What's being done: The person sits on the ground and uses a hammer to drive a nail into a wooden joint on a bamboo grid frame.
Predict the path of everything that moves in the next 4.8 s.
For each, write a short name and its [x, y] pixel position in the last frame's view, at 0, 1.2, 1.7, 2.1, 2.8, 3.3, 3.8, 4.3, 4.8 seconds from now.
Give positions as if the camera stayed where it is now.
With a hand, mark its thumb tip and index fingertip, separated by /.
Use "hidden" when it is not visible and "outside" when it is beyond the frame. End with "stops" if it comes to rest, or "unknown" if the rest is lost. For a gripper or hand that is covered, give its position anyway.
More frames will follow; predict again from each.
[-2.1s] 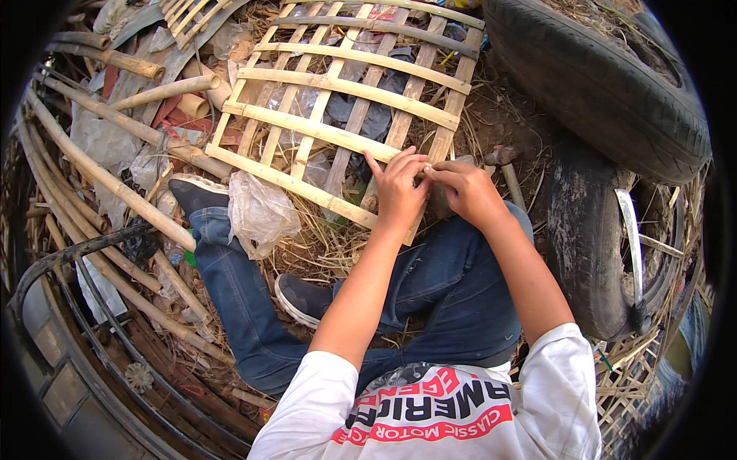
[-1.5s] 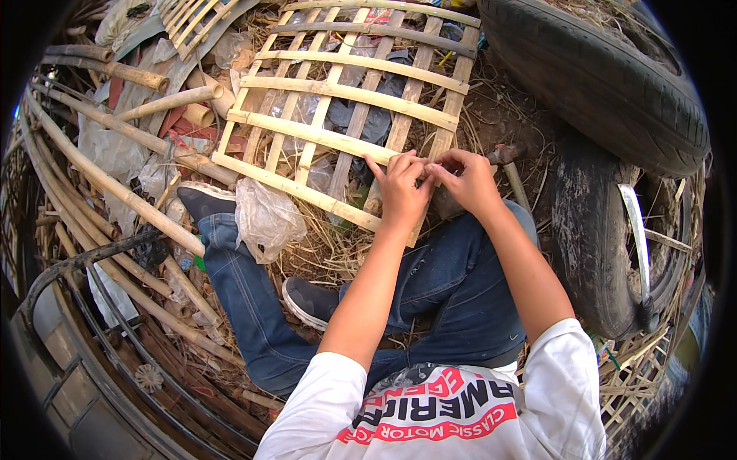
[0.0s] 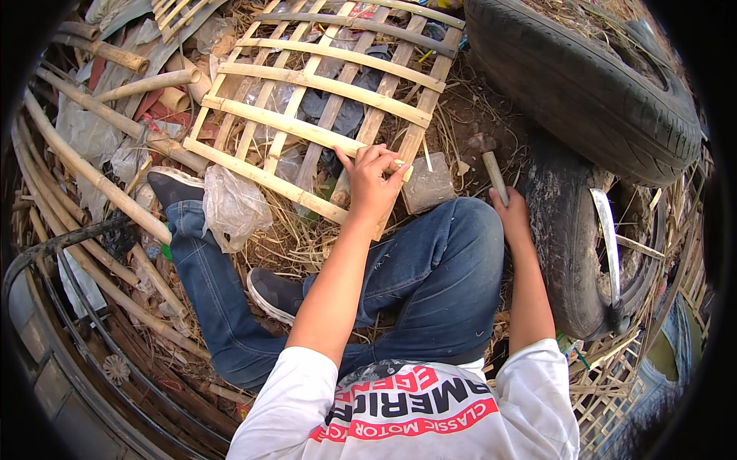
hammer with wooden handle: [496, 178] [436, 215] [435, 217] [439, 215] [438, 210] [434, 209] [434, 212] stops
right hand: [492, 189]/[500, 194] [435, 212]/[436, 234] [434, 213]/[436, 237] [438, 212]/[439, 234] [438, 208]/[439, 233] [437, 208]/[441, 236] stops

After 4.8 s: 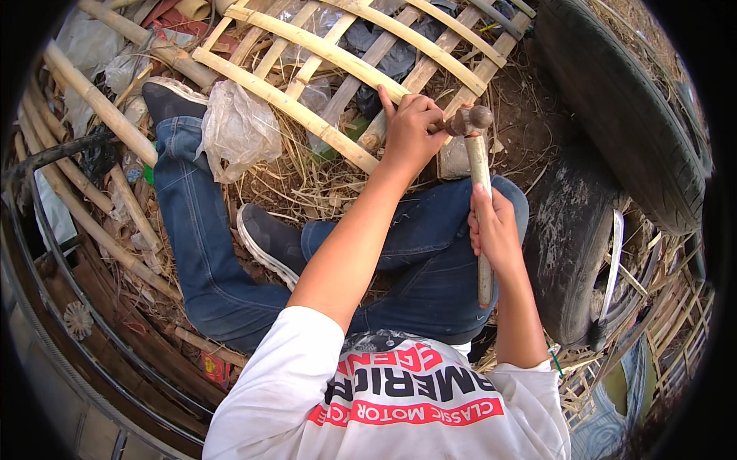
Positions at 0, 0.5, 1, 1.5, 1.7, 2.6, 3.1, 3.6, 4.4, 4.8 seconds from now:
left hand: [449, 131]/[443, 126] [452, 152]/[442, 95] [445, 170]/[428, 92] [444, 166]/[426, 93] [447, 166]/[428, 94] stops
right hand: [480, 184]/[476, 212] [484, 193]/[476, 219] [483, 182]/[474, 209] [476, 172]/[468, 199] [481, 173]/[472, 201] [481, 176]/[473, 203] [472, 173]/[470, 201] [486, 176]/[480, 206] [474, 172]/[470, 199] [474, 175]/[468, 201]

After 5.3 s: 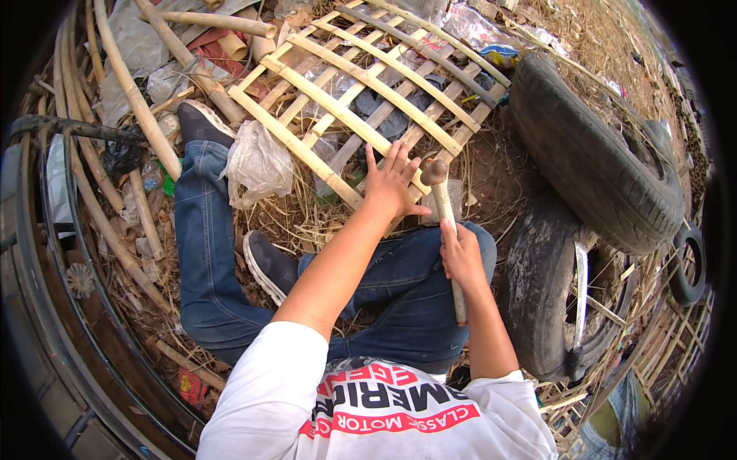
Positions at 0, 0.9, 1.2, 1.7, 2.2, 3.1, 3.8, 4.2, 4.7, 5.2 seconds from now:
hammer with wooden handle: [447, 224] [448, 224] [449, 224] [460, 221] [448, 223] [451, 225] [448, 226] [468, 220] [446, 230] [450, 226]
right hand: [445, 218]/[443, 242] [444, 216]/[440, 240] [445, 216]/[441, 239] [455, 217]/[448, 241] [445, 216]/[438, 238] [448, 217]/[440, 239] [444, 217]/[438, 240] [463, 221]/[454, 245] [444, 222]/[440, 247] [448, 222]/[441, 245]

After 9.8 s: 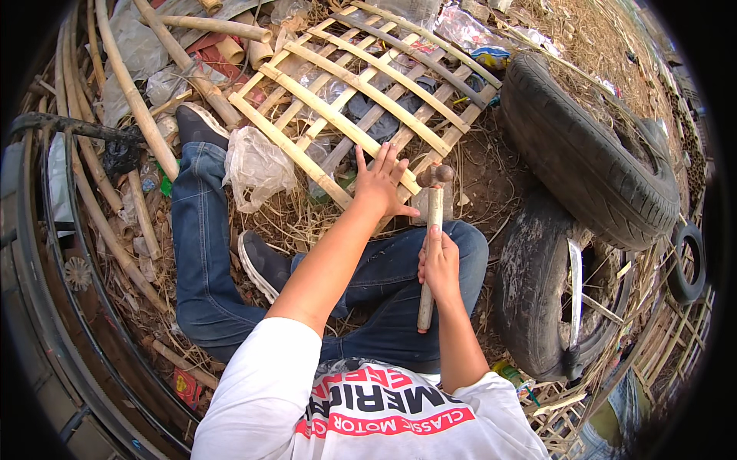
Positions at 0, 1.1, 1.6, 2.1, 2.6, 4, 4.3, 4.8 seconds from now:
right hand: [436, 223]/[425, 247] [433, 220]/[422, 245] [433, 220]/[424, 242] [434, 221]/[424, 240] [428, 223]/[423, 246] [437, 228]/[436, 245] [442, 224]/[439, 243] [429, 229]/[431, 247]

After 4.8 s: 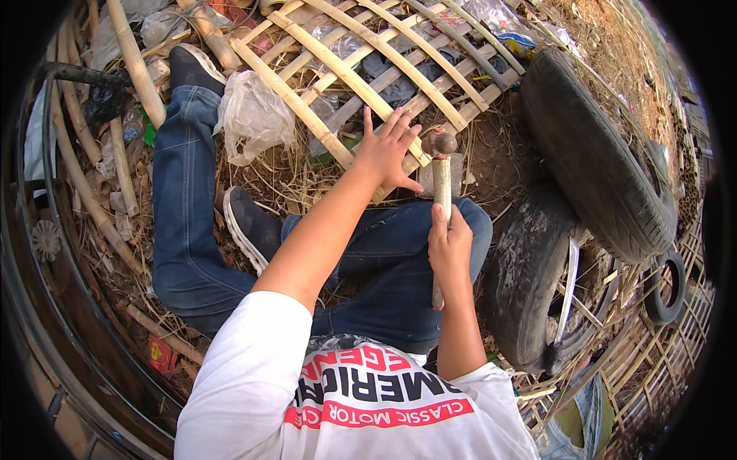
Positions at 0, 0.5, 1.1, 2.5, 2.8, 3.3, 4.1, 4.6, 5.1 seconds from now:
hammer with wooden handle: [442, 205] [497, 231] [485, 187] [481, 180] stops
black smartphone: hidden hidden hidden [440, 349] [456, 338] [472, 319] [474, 317] [444, 347] [440, 351]
left hand: [420, 189]/[416, 123] [416, 188]/[426, 133] [325, 191]/[282, 133] [218, 179]/[190, 155] unknown
right hand: [437, 205]/[436, 223] [494, 225]/[481, 238] [487, 205]/[491, 202] [420, 354]/[450, 357] [439, 345]/[470, 342] [448, 330]/[488, 325] [452, 328]/[491, 324] [426, 352]/[454, 356] [492, 366]/[510, 376]

